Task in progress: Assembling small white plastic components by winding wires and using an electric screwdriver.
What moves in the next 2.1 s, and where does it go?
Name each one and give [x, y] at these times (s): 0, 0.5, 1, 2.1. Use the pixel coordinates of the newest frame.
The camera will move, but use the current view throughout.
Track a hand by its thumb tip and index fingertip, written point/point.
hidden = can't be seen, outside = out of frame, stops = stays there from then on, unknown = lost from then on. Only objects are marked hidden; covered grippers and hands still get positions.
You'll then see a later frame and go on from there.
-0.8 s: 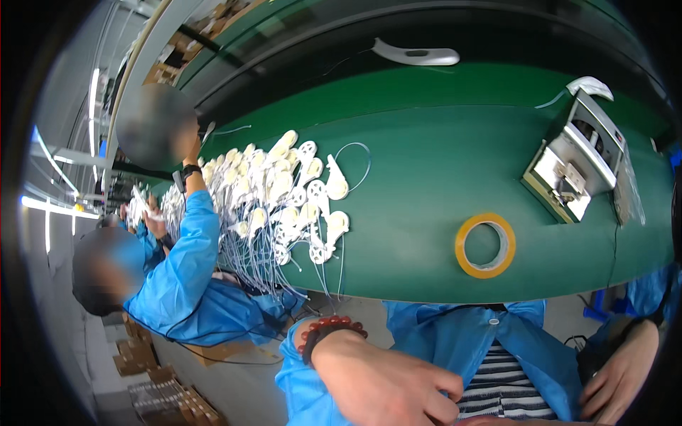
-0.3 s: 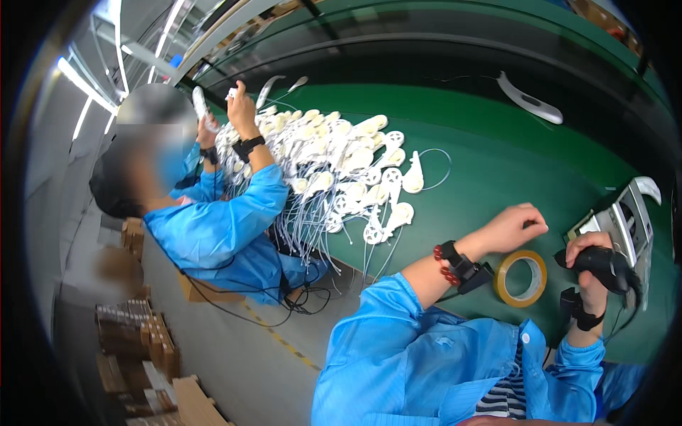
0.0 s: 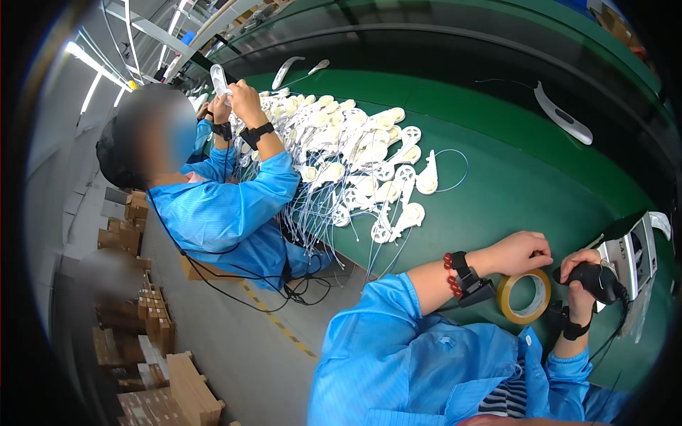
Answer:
black electric screwdriver: [593, 280] [594, 290] [596, 291] [598, 340]
left hand: [547, 263]/[544, 260] [548, 265]/[543, 262] [548, 264]/[543, 262] [572, 382]/[584, 395]
right hand: [571, 288]/[576, 256] [576, 293]/[581, 265] [573, 293]/[580, 268] [582, 344]/[591, 317]

